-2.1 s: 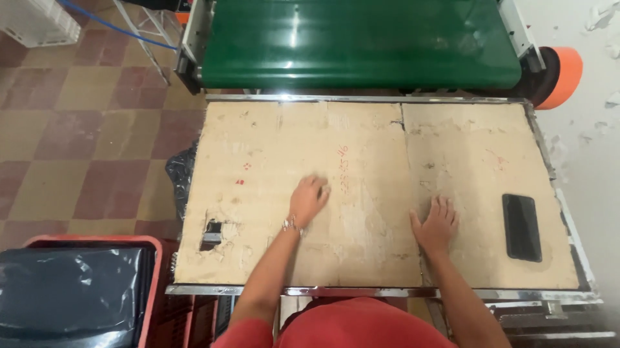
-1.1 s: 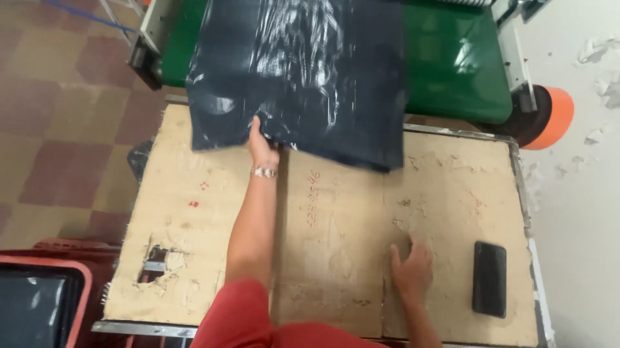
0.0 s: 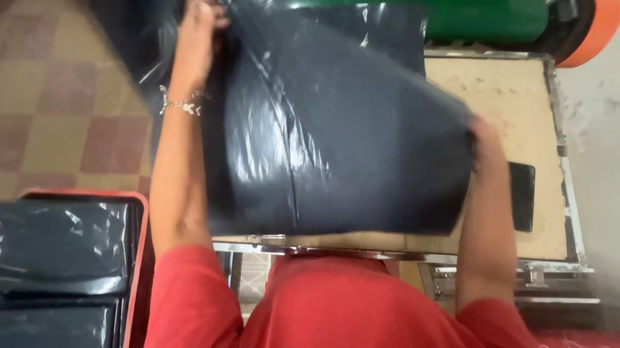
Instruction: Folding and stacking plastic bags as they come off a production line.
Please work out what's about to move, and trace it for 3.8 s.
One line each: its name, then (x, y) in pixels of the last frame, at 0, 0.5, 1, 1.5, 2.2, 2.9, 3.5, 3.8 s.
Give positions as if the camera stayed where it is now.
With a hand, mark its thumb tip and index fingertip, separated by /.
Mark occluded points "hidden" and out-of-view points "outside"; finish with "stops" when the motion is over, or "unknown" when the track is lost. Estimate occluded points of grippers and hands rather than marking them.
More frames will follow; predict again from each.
black plastic bag bundle: (315, 121) (304, 120) (302, 152) (299, 155) (309, 122) (327, 90) (330, 93) (334, 85)
left hand: (205, 6)/outside (203, 207)/(199, 215) (201, 215)/(199, 224) (201, 231)/(198, 231) (248, 198)/(227, 174) (251, 119)/(234, 102) (308, 92)/(305, 74) (321, 91)/(321, 73)
right hand: (463, 116)/(459, 111) (431, 190)/(436, 189) (447, 213)/(451, 218) (439, 225)/(454, 217) (365, 213)/(376, 187) (355, 128)/(367, 103) (410, 52)/(436, 45) (415, 44)/(422, 34)

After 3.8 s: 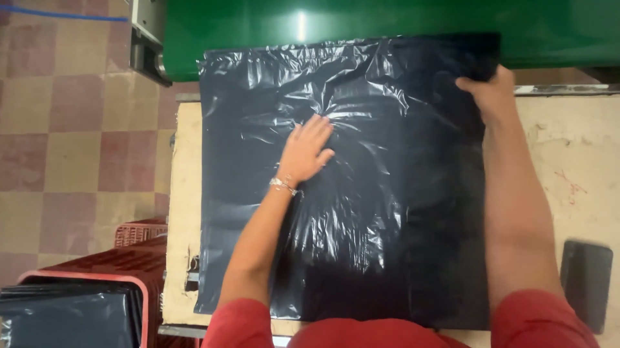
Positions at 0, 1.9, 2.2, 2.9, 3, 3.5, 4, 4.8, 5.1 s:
black plastic bag bundle: (347, 184) (351, 224) (353, 216) (348, 232) (348, 235) (351, 225) (349, 222) (370, 284) (404, 254)
left hand: (332, 151)/(331, 126) (228, 142)/(227, 137) (169, 168)/(172, 173) (245, 278)/(236, 260) (295, 270)/(291, 249) (290, 221)/(274, 195) (234, 209)/(204, 192) (340, 297)/(340, 289) (333, 260)/(333, 252)
right hand: (457, 82)/(467, 67) (443, 141)/(448, 134) (512, 146)/(510, 152) (446, 290)/(448, 286) (384, 279)/(386, 268) (395, 224)/(423, 199) (450, 206)/(485, 183) (341, 343)/(332, 330) (415, 298)/(397, 288)

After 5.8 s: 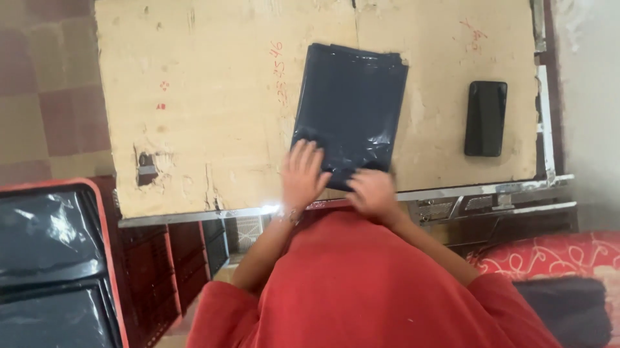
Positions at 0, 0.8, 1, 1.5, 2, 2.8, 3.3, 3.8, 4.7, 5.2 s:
black plastic bag bundle: (351, 114) (356, 130) (329, 162) (78, 261) (19, 252) (34, 245) stops
left hand: (332, 172)/(323, 150) (334, 100)/(324, 84) (285, 199)/(284, 175) outside outside outside outside (13, 257)/outside (310, 145)/(286, 122) (302, 151)/(287, 126)
right hand: (341, 194)/(347, 183) (392, 117)/(412, 96) (357, 147)/(345, 96) (149, 252)/(134, 229) (2, 225)/outside (64, 274)/(20, 241) (62, 261)/(48, 244) (249, 152)/(244, 141) (357, 155)/(372, 125) (308, 151)/(320, 119)

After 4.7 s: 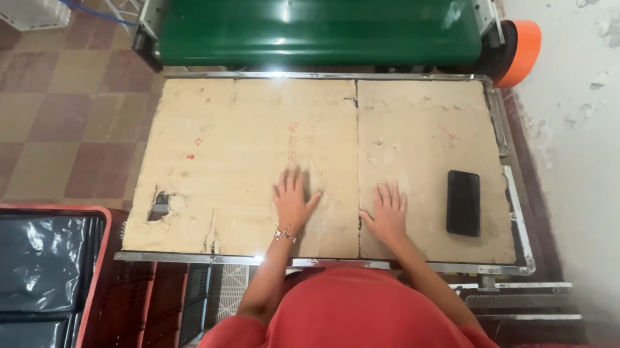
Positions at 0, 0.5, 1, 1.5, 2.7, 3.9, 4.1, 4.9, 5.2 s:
black plastic bag bundle: outside outside outside outside outside outside outside (193, 63) (175, 155)
left hand: (321, 193)/(304, 172) (313, 200)/(304, 178) (225, 187)/(221, 175) (213, 189)/(210, 179) (216, 189)/(212, 179) (256, 93)/(258, 100) (242, 68)/(256, 75) (181, 130)/(192, 132) (136, 138)/(137, 134)
right hand: (361, 212)/(375, 188) (319, 202)/(332, 176) (304, 197)/(314, 177) (306, 197)/(316, 173) (297, 193)/(313, 170) (301, 193)/(313, 171) (299, 192)/(313, 170) (355, 153)/(379, 140) (367, 190)/(360, 189)

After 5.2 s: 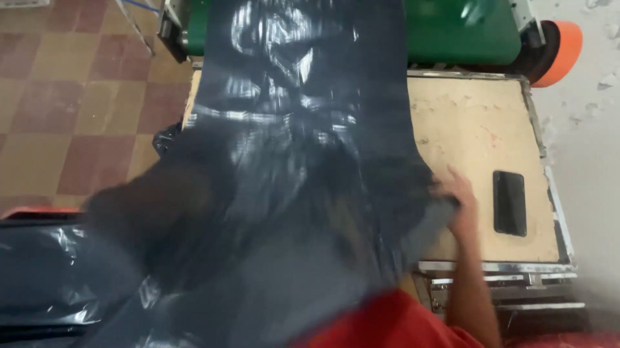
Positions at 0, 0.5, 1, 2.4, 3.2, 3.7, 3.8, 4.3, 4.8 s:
black plastic bag bundle: (286, 164) (316, 121) (305, 123) (312, 134) (319, 125) (320, 128) (320, 125) (317, 136) (312, 138)
left hand: (236, 144)/(229, 139) (221, 23)/(203, 10) (208, 197)/(198, 205) (306, 205)/(303, 178) (268, 107)/(255, 91) (300, 84)/(306, 83) (267, 71)/(290, 83) (214, 87)/(214, 90) (254, 99)/(248, 78)
right hand: (441, 195)/(432, 194) (444, 137)/(448, 137) (429, 179)/(435, 188) (324, 203)/(331, 175) (378, 90)/(396, 74) (402, 60)/(411, 52) (416, 74)/(425, 72) (417, 124)/(411, 120) (386, 106)/(378, 98)

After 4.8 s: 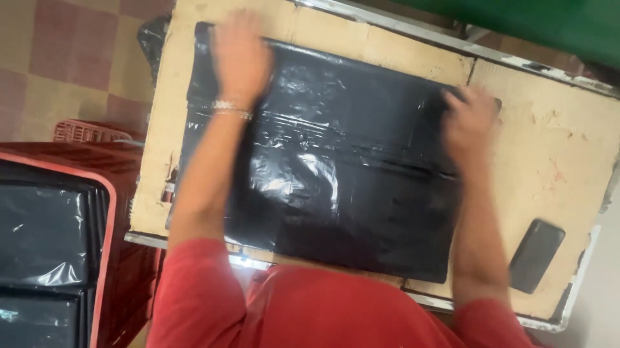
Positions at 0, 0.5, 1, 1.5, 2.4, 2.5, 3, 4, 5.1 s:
black plastic bag bundle: (334, 155) (334, 157) (339, 164) (332, 171) (338, 171) (341, 164) (339, 169) (396, 208) (410, 233)
left hand: (266, 53)/(263, 16) (243, 51)/(244, 23) (157, 77)/(168, 84) (199, 190)/(204, 188) (343, 166)/(350, 139) (342, 161)/(344, 128) (241, 191)/(242, 166) (327, 194)/(320, 199) (385, 255)/(382, 230)
right hand: (448, 118)/(441, 100) (458, 106)/(466, 87) (550, 167)/(548, 161) (438, 248)/(443, 243) (348, 157)/(363, 133) (355, 150)/(373, 125) (407, 191)/(440, 173) (376, 256)/(373, 247) (367, 294)/(387, 260)

